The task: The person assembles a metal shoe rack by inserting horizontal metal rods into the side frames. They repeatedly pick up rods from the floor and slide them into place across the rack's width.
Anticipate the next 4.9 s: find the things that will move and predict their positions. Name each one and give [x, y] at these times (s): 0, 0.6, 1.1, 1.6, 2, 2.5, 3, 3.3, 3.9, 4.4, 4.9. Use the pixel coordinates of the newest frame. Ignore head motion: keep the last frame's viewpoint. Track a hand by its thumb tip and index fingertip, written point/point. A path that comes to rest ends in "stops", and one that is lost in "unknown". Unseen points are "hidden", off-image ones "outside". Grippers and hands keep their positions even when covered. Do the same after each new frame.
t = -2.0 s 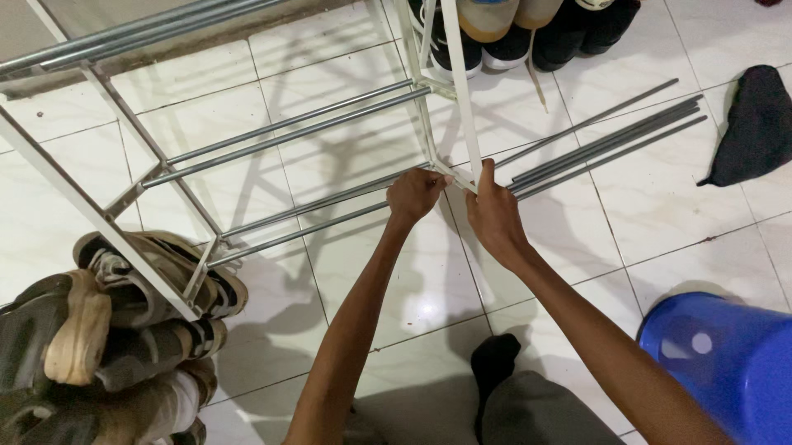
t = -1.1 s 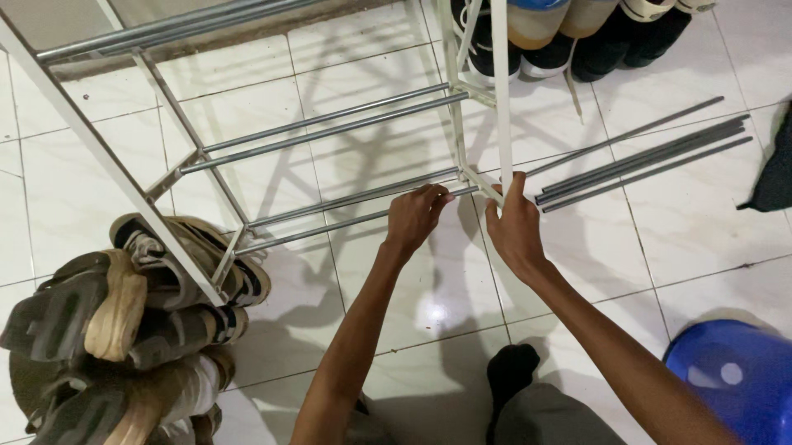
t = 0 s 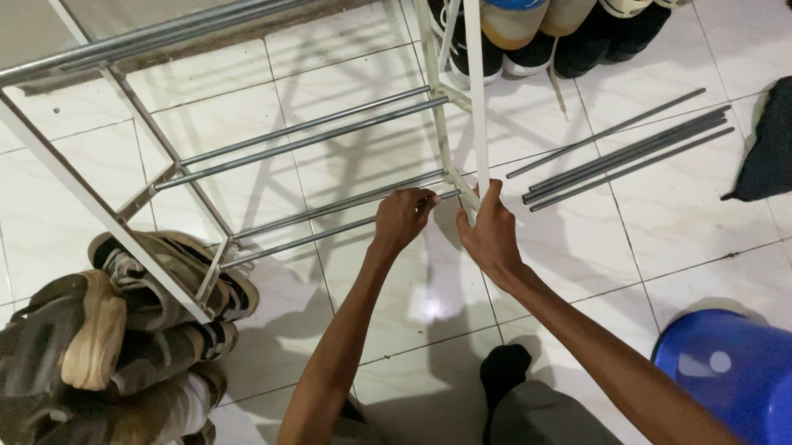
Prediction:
white metal shoe rack: [277, 146] [275, 145] [269, 143] [267, 126] [267, 126] [267, 126] [267, 126] [267, 126] [267, 126] [267, 126] [310, 81]
gray metal rod: [632, 169] [632, 169] [632, 169] [632, 169] [632, 169] [632, 169] [637, 161] [646, 162] [614, 170] [484, 169] [361, 170]
left hand: [439, 198]/[434, 200] [438, 198]/[432, 196] [434, 173]/[431, 192] [416, 166]/[427, 154] [547, 180]/[558, 173] [529, 220]/[535, 208] [523, 220]/[530, 209] [534, 219]/[543, 200] [486, 186]/[488, 176] [288, 204]/[286, 201] [112, 216]/[117, 213]
right hand: [459, 212]/[482, 189] [465, 204]/[480, 184] [463, 191]/[468, 184] [532, 192]/[532, 212] [570, 216]/[570, 207] [571, 214]/[567, 195] [562, 207]/[563, 192] [582, 199]/[578, 187] [536, 191]/[521, 164] [341, 211]/[332, 193] [202, 221]/[209, 201]

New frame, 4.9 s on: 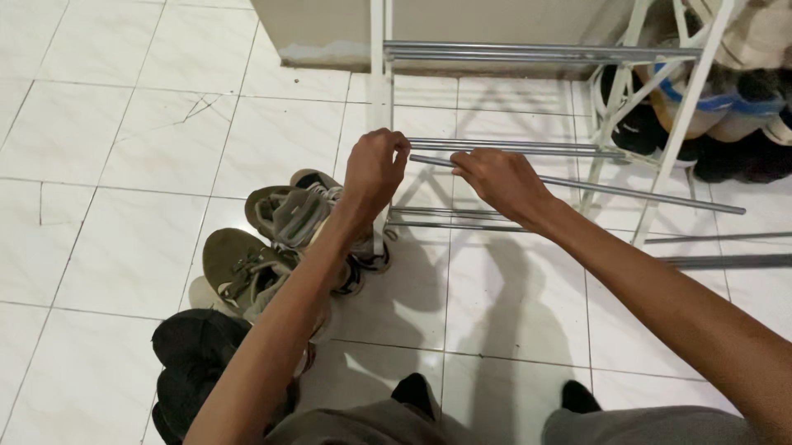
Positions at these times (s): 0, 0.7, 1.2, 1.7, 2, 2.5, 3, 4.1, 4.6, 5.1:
gray metal rod: [577, 184] [552, 179] [549, 174] [540, 177] [542, 169] [542, 172] [543, 174] [541, 171] [539, 172] [535, 174]
left hand: [405, 150]/[404, 150] [373, 163]/[371, 159] [378, 167]/[373, 157] [380, 169]/[373, 158] [386, 170]/[373, 153] [389, 163]/[376, 164] [400, 165]/[376, 162] stops
right hand: [456, 176]/[461, 166] [434, 167]/[432, 157] [430, 168]/[428, 161] [426, 167]/[425, 161] [425, 162]/[424, 155] [421, 163]/[421, 159] [421, 163]/[419, 170] [429, 170]/[438, 158] [423, 164]/[429, 163] [426, 166]/[432, 170]

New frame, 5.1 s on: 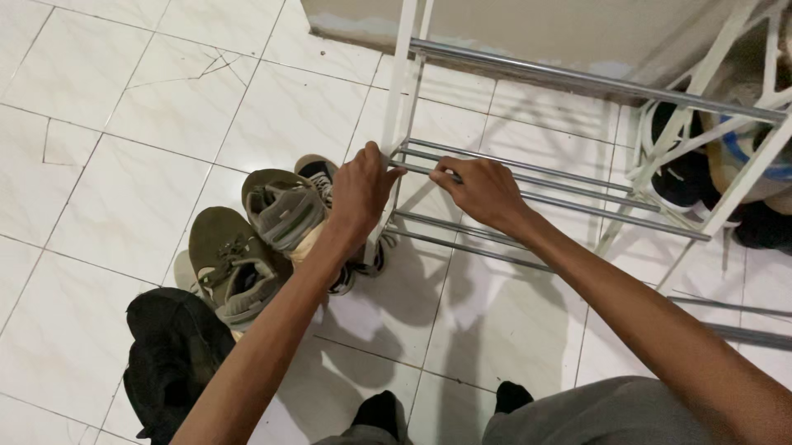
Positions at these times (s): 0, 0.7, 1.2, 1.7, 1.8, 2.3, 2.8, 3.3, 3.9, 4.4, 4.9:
white metal shoe rack: [538, 146] [558, 178] [538, 207] [529, 213] [532, 215] [540, 218] [539, 217] [545, 215] [547, 217] [542, 219] [550, 217]
gray metal rod: [548, 200] [558, 218] [543, 223] [522, 218] [529, 220] [538, 223] stops
left hand: [405, 169]/[376, 166] [482, 221]/[479, 197] [469, 208]/[468, 206] [537, 224]/[530, 215] [555, 230]/[559, 220] [641, 249]/[661, 241] [670, 250]/[670, 248] [660, 247]/[671, 245] [661, 249]/[674, 246] [661, 251]/[687, 247] [659, 253]/[685, 246]
right hand: [433, 177]/[439, 180] [501, 224]/[508, 198] [553, 245]/[552, 219] [639, 267]/[645, 236] [662, 271]/[671, 244] [682, 270]/[713, 245] [691, 281]/[706, 249] [691, 282]/[702, 242] [695, 274]/[708, 240] [695, 274]/[701, 240] [701, 271]/[708, 236]

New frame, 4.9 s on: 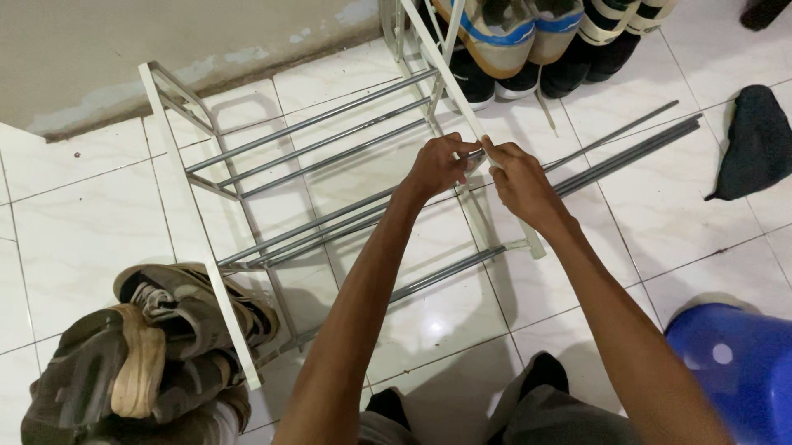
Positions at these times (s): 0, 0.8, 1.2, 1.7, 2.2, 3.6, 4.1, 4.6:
gray metal rod: [351, 208] [342, 207] [343, 209] [344, 209] [343, 216] [338, 212] stops
left hand: [467, 165]/[483, 146] [448, 171]/[431, 168] [446, 170]/[429, 174] [453, 163]/[434, 185] [443, 173]/[431, 160] [446, 167]/[430, 165] [414, 182]/[425, 156] [425, 164]/[428, 167]
right hand: [493, 169]/[480, 134] [477, 167]/[480, 143] [480, 171]/[486, 149] [465, 181]/[489, 145] [457, 189]/[488, 138] [441, 197]/[483, 134] [434, 203]/[479, 131] [433, 202]/[475, 130]

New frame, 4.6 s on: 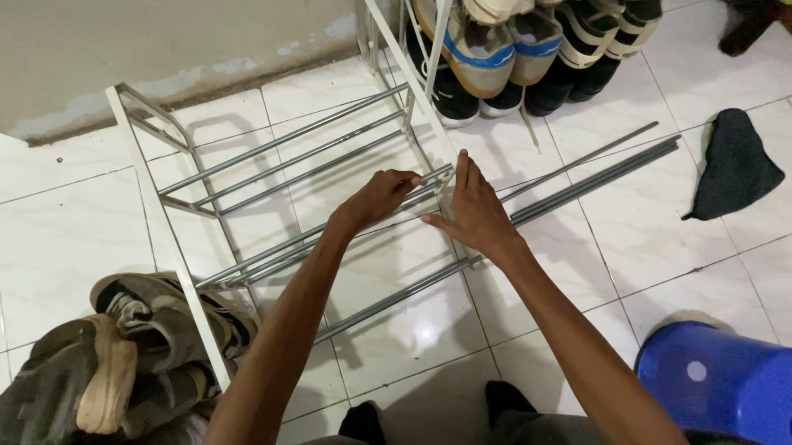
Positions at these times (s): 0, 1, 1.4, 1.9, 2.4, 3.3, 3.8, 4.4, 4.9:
white metal shoe rack: [318, 216] [309, 226] [309, 226] [309, 226] [309, 226] [309, 226] [309, 226] [319, 229] [303, 238]
gray metal rod: hidden [591, 186] [591, 186] [591, 186] [605, 185] [578, 165] [541, 158] [435, 220] [371, 246]
left hand: [416, 183]/[419, 185] [486, 193]/[482, 175] [535, 216]/[535, 196] [512, 218]/[509, 217] [525, 223]/[521, 220] [493, 174]/[496, 169] [357, 201]/[360, 195] [221, 293]/[215, 279] [201, 351]/[190, 338]
right hand: [422, 221]/[465, 152] [526, 209]/[536, 207] [551, 215]/[558, 221] [542, 218]/[539, 205] [548, 213]/[545, 207] [538, 185]/[521, 171] [497, 197]/[460, 179] [345, 261]/[319, 254] [267, 310]/[251, 301]

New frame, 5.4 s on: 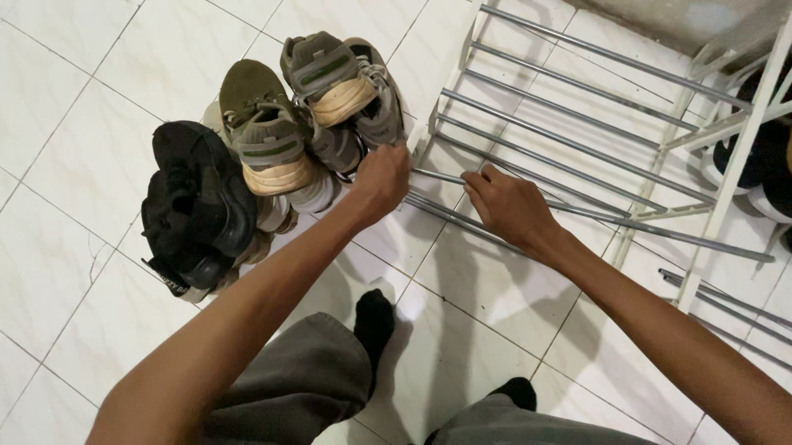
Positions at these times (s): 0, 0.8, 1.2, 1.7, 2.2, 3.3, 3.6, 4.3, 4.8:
gray metal rod: [592, 215] [573, 245] [562, 243] [565, 235] [554, 248] [543, 233] stops
left hand: [404, 165]/[399, 163] [410, 159]/[404, 150] [395, 163]/[397, 155] [396, 165]/[399, 156] [396, 167]/[397, 159] [390, 175]/[398, 143] [395, 181]/[400, 146] [397, 185]/[402, 146] [396, 190]/[401, 150]
right hand: [468, 191]/[468, 181] [459, 202]/[463, 193] [453, 196]/[459, 188] [446, 189]/[454, 186] [442, 192]/[447, 198] [461, 203]/[465, 186] [460, 202]/[465, 192] [454, 196]/[454, 188] [456, 192]/[450, 208]

